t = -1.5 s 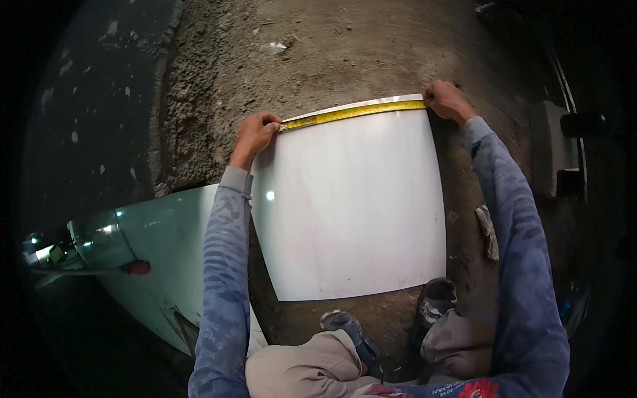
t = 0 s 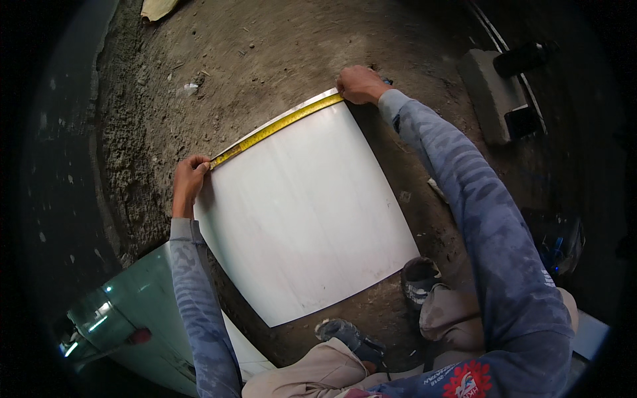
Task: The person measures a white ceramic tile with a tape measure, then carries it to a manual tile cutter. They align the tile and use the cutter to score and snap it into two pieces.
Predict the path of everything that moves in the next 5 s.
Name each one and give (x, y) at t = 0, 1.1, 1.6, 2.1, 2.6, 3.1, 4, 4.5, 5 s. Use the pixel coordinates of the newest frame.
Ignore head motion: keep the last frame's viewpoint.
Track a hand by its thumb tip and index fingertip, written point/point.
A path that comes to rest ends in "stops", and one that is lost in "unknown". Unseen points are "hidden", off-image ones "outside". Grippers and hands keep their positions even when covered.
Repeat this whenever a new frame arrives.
yellow tape measure with blue case: (277, 125) (276, 125) (275, 126) (275, 126) (298, 185) (370, 278) (357, 275) stops
left hand: (206, 162)/(208, 162) (208, 162)/(209, 162) (208, 162)/(209, 162) (209, 162)/(211, 161) (220, 219)/(220, 218) (294, 304)/(294, 302) (288, 301)/(288, 299) stops
right hand: (346, 89)/(347, 88) (348, 89)/(347, 90) (349, 91)/(344, 90) (349, 89)/(345, 89) (383, 142)/(380, 145) (441, 240)/(439, 236) (420, 238)/(417, 235) stops

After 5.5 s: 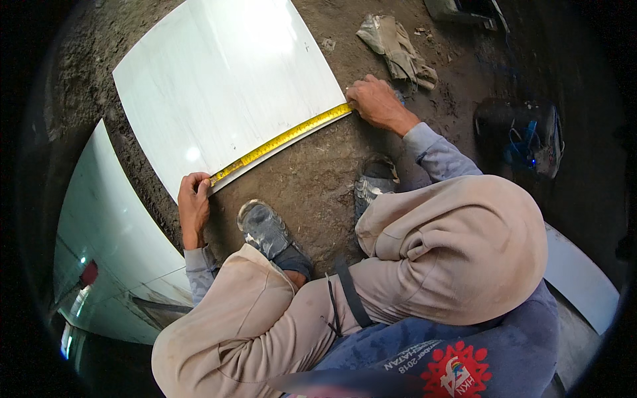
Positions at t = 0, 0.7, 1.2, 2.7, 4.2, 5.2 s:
yellow tape measure with blue case: (283, 138) (283, 137) (283, 138) (282, 143) (285, 145) (315, 186)
left hand: (205, 180)/(206, 179) (205, 180)/(206, 178) (205, 180)/(206, 178) (210, 181)/(210, 177) (213, 187)/(214, 184) (225, 189)/(230, 190)
right hand: (355, 101)/(356, 100) (358, 101)/(356, 103) (361, 104)/(357, 103) (365, 103)/(359, 100) (361, 101)/(358, 101) (379, 187)/(367, 186)

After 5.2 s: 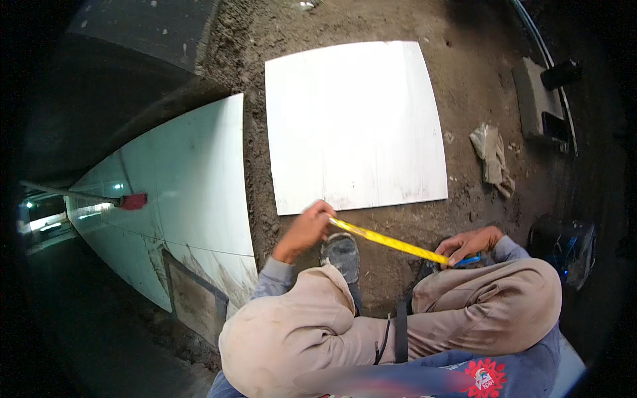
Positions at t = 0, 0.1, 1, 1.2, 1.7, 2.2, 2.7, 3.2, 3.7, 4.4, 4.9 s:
large white ceramic tile: (353, 124) (353, 124) (353, 124) (353, 124) (356, 126) (358, 129) (365, 111) (411, 23) outside hidden hidden
yellow tape measure with blue case: (398, 245) (414, 249) (479, 205) (482, 201) (490, 192) (490, 192) (490, 192) hidden hidden hidden hidden
left hand: (329, 214)/(332, 217) (362, 223)/(363, 225) (389, 253)/(395, 232) (328, 205)/(328, 203) (288, 192)/(274, 189) (267, 174)/(277, 183) (217, 145)/(232, 163) (115, 129)/(138, 156) unknown
right hand: (447, 263)/(435, 260) (436, 254)/(425, 252) (468, 183)/(465, 179) (484, 168)/(491, 163) (437, 182)/(447, 166) (454, 140)/(442, 151) (497, 114)/(497, 135) unknown

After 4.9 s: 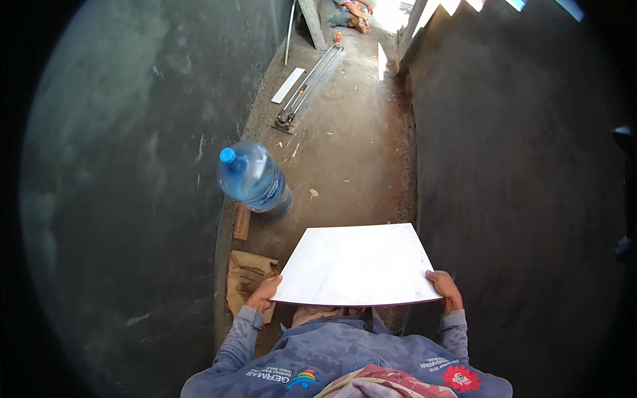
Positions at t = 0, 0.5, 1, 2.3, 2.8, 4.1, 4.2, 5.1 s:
large white ceramic tile: (358, 266) (365, 158) (344, 116) (351, 108) (359, 106) (367, 108) (369, 110) (354, 116)
left hand: (280, 275)/(286, 281) (309, 199)/(314, 206) (340, 169)/(344, 175) (386, 123)/(387, 126) (385, 130)/(384, 130) (383, 100)/(383, 104) (389, 103)/(389, 107) (393, 136)/(390, 147)
right hand: (427, 272)/(423, 278) (419, 147)/(421, 157) (365, 82)/(366, 87) (337, 82)/(335, 84) (346, 79)/(342, 79) (348, 91)/(352, 94) (341, 107)/(343, 110) (327, 110)/(326, 115)

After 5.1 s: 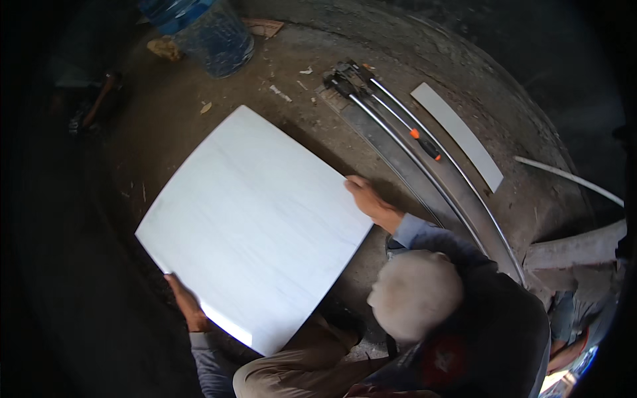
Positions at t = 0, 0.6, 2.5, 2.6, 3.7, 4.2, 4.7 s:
large white ceramic tile: (257, 227) (326, 219) (386, 206) (388, 204) (383, 190) (388, 193) (388, 186)
left hand: (166, 276)/(178, 264) (238, 241)/(249, 236) (301, 221)/(308, 220) (303, 220)/(310, 219) (316, 235)/(320, 241) (319, 233)/(328, 236) (320, 221)/(320, 221)
right hand: (345, 181)/(343, 180) (426, 208)/(423, 210) (456, 250)/(449, 244) (457, 251)/(450, 248) (467, 186)/(466, 178) (467, 171)/(462, 165) (460, 159)/(458, 153)

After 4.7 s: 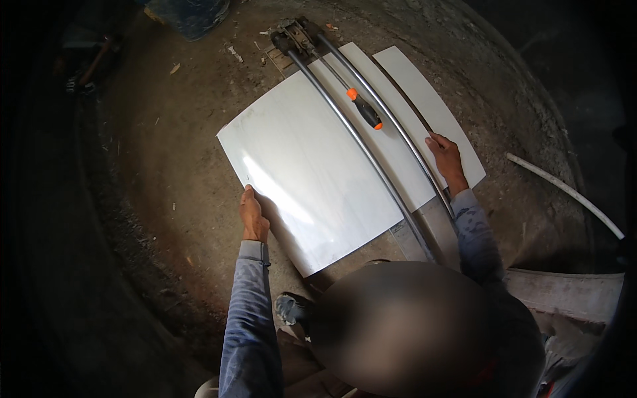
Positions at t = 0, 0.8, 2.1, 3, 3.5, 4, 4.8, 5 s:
large white ceramic tile: (326, 159) (335, 164) (324, 159) (317, 152) stops
tile cutter lever with orange and black grip: (364, 108) (364, 108) (361, 105) (334, 33) (335, 33) (337, 36) (351, 65) (350, 64)
left hand: (248, 187)/(254, 188) (256, 202)/(261, 201) (264, 202)/(267, 206) (259, 196)/(263, 199) (255, 194)/(260, 196) stops
right hand: (428, 140)/(429, 133) (427, 140)/(425, 128) (373, 135)/(374, 111) (340, 38)/(338, 26) (339, 38)/(343, 32) (341, 43)/(343, 37) (356, 84)/(353, 56) (401, 97)/(404, 76)

